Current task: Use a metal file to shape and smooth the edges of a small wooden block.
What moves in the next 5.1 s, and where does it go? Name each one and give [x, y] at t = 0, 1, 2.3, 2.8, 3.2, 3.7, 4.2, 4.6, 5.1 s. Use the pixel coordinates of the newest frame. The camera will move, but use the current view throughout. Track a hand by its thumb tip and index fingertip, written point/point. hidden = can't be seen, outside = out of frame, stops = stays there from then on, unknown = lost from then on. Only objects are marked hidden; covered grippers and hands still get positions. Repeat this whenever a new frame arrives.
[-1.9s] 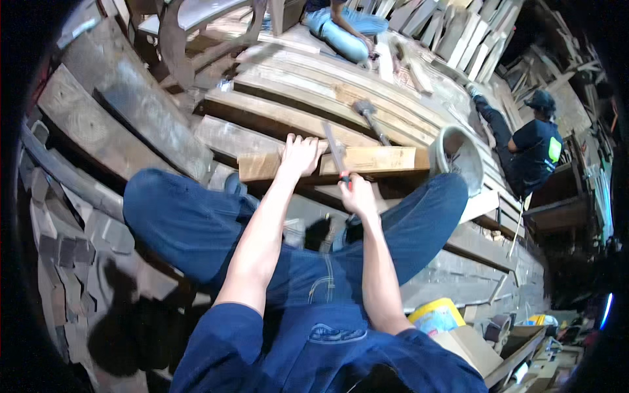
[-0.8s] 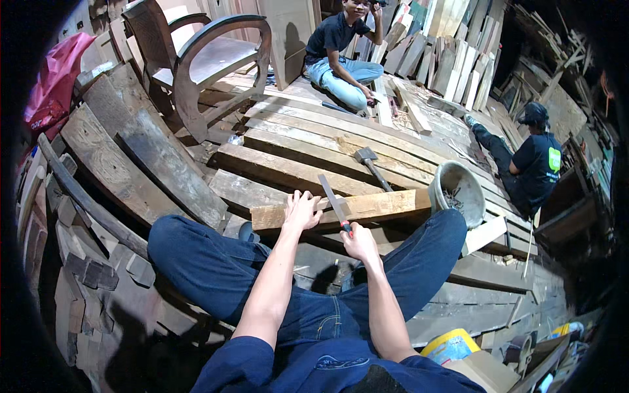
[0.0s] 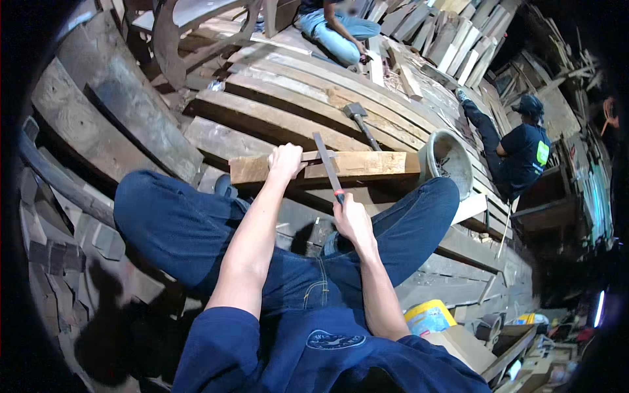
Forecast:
metal file with red and black handle: [329, 169] [322, 170] [324, 168] [327, 154] [321, 154] [322, 149] [319, 159] [318, 158] [325, 162]
right hand: [336, 202]/[345, 201] [330, 204]/[339, 204] [329, 206]/[339, 185] [330, 189]/[341, 170] [324, 186]/[335, 172] [327, 179]/[337, 163] [325, 194]/[333, 173] [328, 188]/[332, 171] [335, 193]/[337, 175]

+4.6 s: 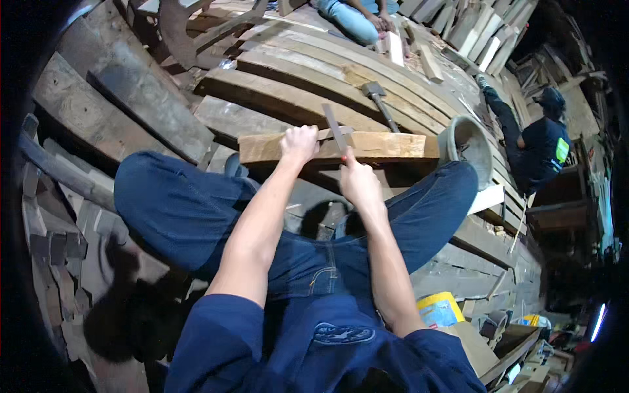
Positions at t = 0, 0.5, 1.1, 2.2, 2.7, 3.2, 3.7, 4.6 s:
metal file with red and black handle: [337, 135] [344, 140] [353, 150] [343, 126] [349, 141] [357, 140] [354, 134] [357, 142]
left hand: [314, 141]/[310, 136] [321, 141]/[313, 133] [324, 139]/[314, 132] [324, 139]/[316, 132] [324, 140]/[316, 132] [329, 140]/[318, 133] [329, 140]/[318, 132] [324, 142]/[314, 133]
right hand: [346, 168]/[351, 149] [353, 173]/[356, 154] [364, 189]/[362, 160] [348, 155]/[350, 137] [356, 179]/[359, 158] [364, 173]/[365, 154] [363, 163]/[363, 146] [368, 175]/[366, 158]

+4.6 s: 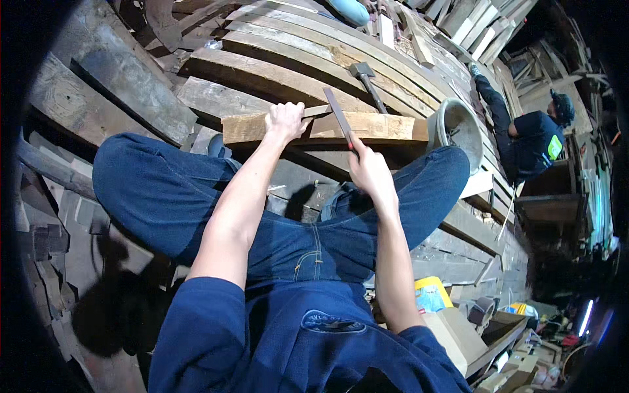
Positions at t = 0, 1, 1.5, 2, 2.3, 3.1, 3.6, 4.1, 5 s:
metal file with red and black handle: [341, 120] [387, 90] [361, 73] [267, 96] [283, 88] [265, 114] [267, 115] [265, 113] [270, 110]
small wooden block: [309, 112] [309, 97] [316, 102] [311, 99] [318, 108] [320, 96] stops
left hand: [307, 121]/[297, 112] [309, 106]/[295, 102] [322, 97]/[301, 109] [313, 95]/[300, 109] [327, 97]/[310, 109] [318, 92]/[303, 107] stops
right hand: [353, 154]/[351, 136] [373, 113]/[374, 112] [359, 113]/[367, 97] [327, 135]/[325, 109] [338, 129]/[340, 106] [322, 141]/[318, 119] stops

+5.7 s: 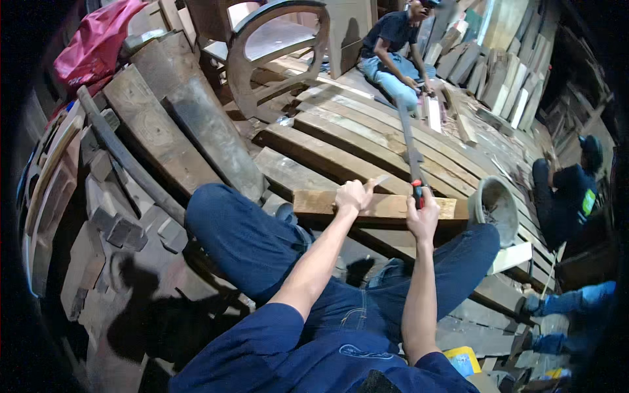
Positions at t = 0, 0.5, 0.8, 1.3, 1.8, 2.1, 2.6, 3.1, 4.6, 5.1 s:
metal file with red and black handle: [413, 157] [396, 201] [391, 196] stops
right hand: [413, 196]/[415, 189] [405, 222]/[408, 224] [389, 228]/[391, 221] [454, 339]/[398, 331] [452, 368]/[416, 366] [438, 363]/[409, 362] [429, 323]/[414, 327] [568, 308]/[555, 310] [381, 231]/[387, 235] [386, 230]/[391, 232]

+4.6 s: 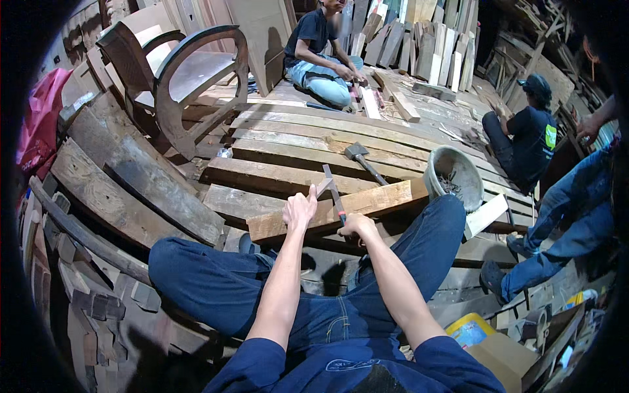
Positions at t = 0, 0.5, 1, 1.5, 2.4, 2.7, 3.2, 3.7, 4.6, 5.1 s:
metal file with red and black handle: [336, 197] [337, 198] [338, 199] [343, 198] [347, 186] stops
left hand: [314, 186]/[304, 202] [320, 188]/[304, 202] [322, 189]/[304, 201] [310, 186]/[304, 191] [321, 207]/[310, 191] [315, 197]/[304, 185] [316, 208]/[308, 193] [315, 210]/[307, 194] [317, 201]/[308, 197] [324, 208]/[316, 198]
right hand: [341, 233]/[349, 235] [346, 231]/[351, 231] [347, 227]/[349, 224] [354, 217]/[359, 218] [355, 204]/[361, 206] [355, 204]/[358, 203] [355, 204]/[359, 205] [354, 206]/[358, 206] [354, 202]/[363, 205] [357, 201]/[365, 203]

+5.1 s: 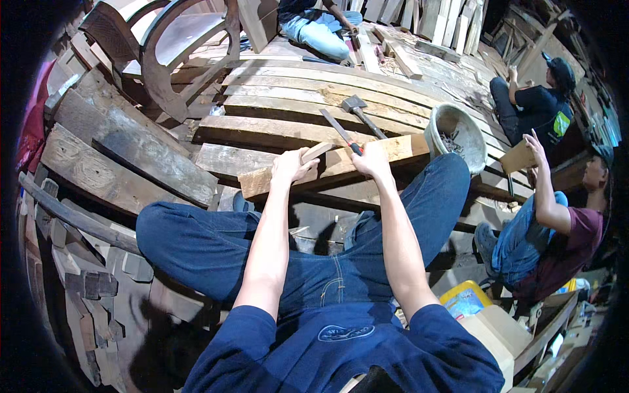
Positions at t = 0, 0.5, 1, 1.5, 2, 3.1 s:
metal file with red and black handle: [343, 134] [335, 166] [338, 165] [327, 158] [324, 156] [328, 163]
right hand: [354, 155]/[362, 157] [349, 203]/[348, 176] [347, 202]/[344, 176] [338, 192]/[336, 171] [337, 191]/[335, 167] [339, 196]/[337, 174]

